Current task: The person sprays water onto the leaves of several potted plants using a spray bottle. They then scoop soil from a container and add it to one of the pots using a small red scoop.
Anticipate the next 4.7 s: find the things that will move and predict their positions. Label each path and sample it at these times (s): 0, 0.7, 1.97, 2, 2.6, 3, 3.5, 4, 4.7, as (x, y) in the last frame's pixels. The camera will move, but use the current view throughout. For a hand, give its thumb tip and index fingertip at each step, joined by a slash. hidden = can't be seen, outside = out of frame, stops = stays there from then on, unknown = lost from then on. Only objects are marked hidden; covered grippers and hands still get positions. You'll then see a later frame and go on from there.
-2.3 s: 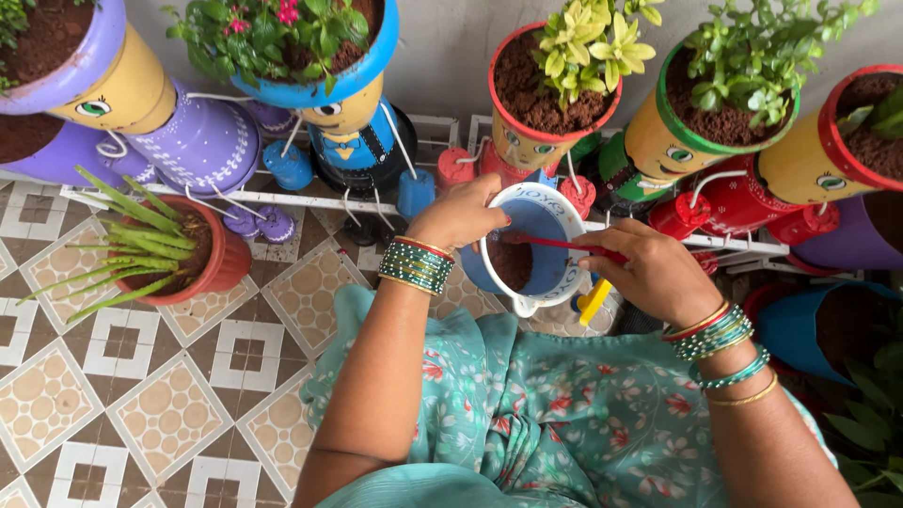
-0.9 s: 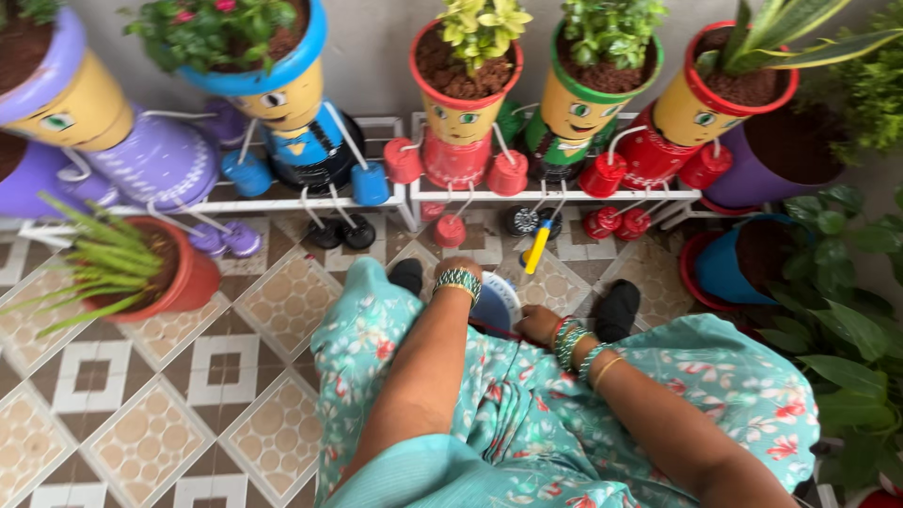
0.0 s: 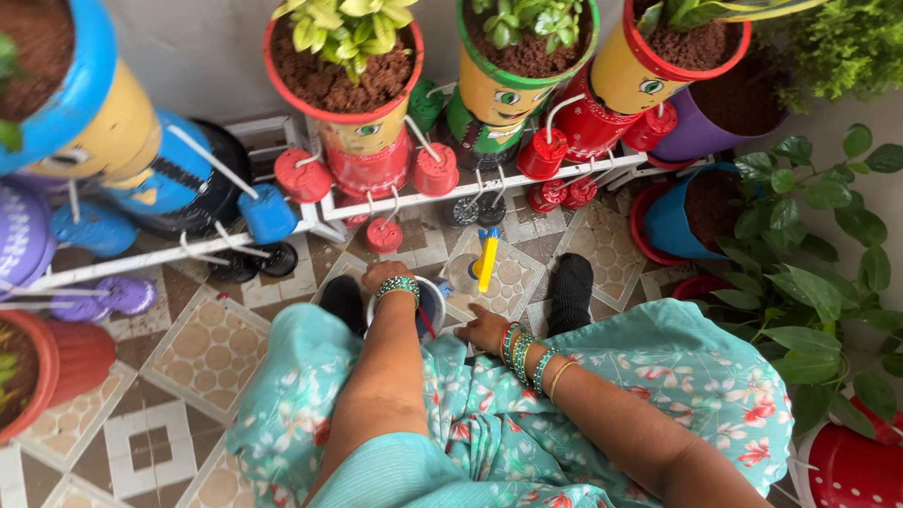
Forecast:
white and blue soil mug: (412, 309) (396, 262) stops
clear spray bottle with yellow and blue head: (478, 271) (469, 265) (515, 267) (521, 267) (597, 231) (621, 192) (605, 183) (611, 159) (611, 155)
left hand: (402, 274)/(396, 273) (402, 256)/(395, 257) (479, 261)/(483, 247) (487, 262)/(493, 245) (589, 207)/(569, 186) (602, 257)/(596, 143) (593, 217)/(580, 142) (596, 186)/(579, 118) (628, 186)/(583, 114)
right hand: (449, 333)/(466, 301) (455, 296)/(474, 259) (485, 270)/(498, 256) (489, 270)/(502, 255) (548, 251)/(560, 212) (569, 231)/(574, 194) (567, 228)/(570, 197) (552, 222)/(592, 142) (561, 194)/(571, 162)

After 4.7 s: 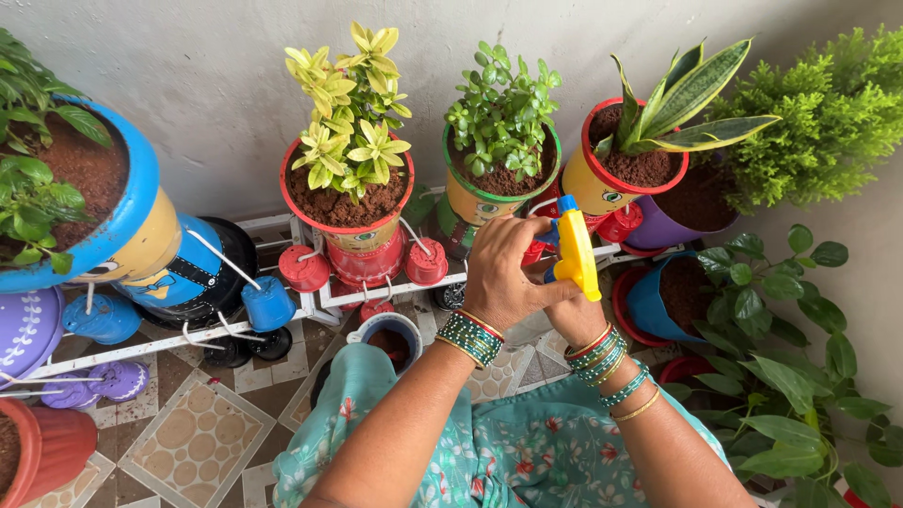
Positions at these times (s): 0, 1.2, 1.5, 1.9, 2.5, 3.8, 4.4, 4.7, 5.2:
clear spray bottle with yellow and blue head: (564, 268) (534, 255) (534, 258) (533, 262) (558, 256) (550, 263) (599, 249) (593, 253) (559, 269)
left hand: (587, 287)/(544, 222) (489, 184)/(473, 154) (489, 184)/(476, 156) (486, 184)/(475, 157) (485, 183)/(475, 158) (509, 186)/(500, 151) (509, 174)/(505, 161) stops
right hand: (534, 281)/(543, 251) (496, 250)/(509, 232) (496, 254)/(508, 232) (494, 263)/(507, 235) (521, 245)/(536, 223) (514, 263)/(530, 233) (569, 228)/(580, 207) (561, 241)/(569, 217) (524, 265)/(534, 246)

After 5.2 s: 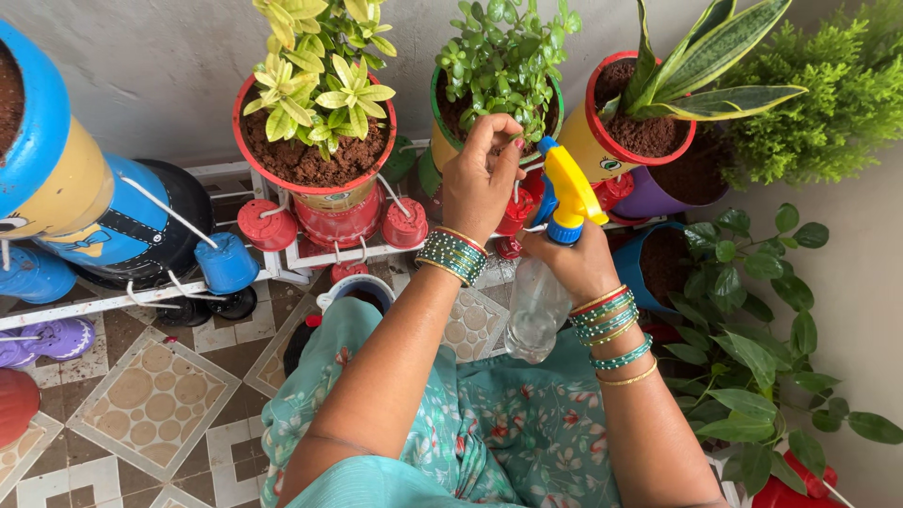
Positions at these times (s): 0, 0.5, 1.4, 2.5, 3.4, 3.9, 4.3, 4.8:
clear spray bottle with yellow and blue head: (557, 243) (560, 241) (552, 244) (564, 235) (561, 233) (565, 224) (567, 220) (551, 220)
right hand: (521, 238)/(532, 217) (524, 237)/(536, 219) (514, 241)/(529, 203) (526, 224)/(539, 208) (525, 227)/(537, 212) (528, 204)/(543, 198) (527, 197)/(545, 184) (510, 207)/(529, 183)

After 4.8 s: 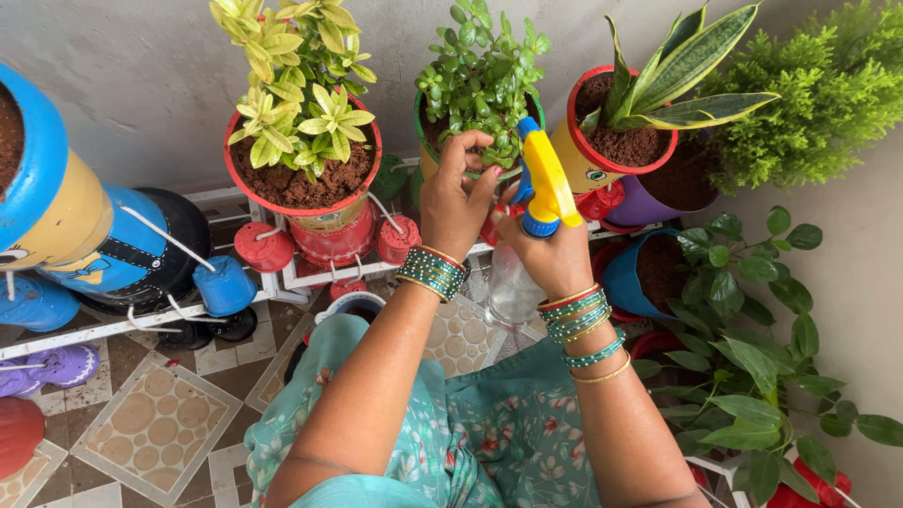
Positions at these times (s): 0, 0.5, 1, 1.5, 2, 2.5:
clear spray bottle with yellow and blue head: (536, 230) (533, 233) (554, 223) (583, 245) (504, 308) (489, 306)
left hand: (497, 171)/(483, 138) (496, 171)/(483, 138) (495, 169)/(483, 138) (478, 159)/(465, 121) (411, 186)/(393, 148) (394, 226)/(400, 195)
right hand: (496, 219)/(513, 195) (493, 227)/(508, 201) (518, 209)/(533, 194) (543, 234)/(571, 198) (481, 302)/(500, 273) (468, 304)/(502, 294)

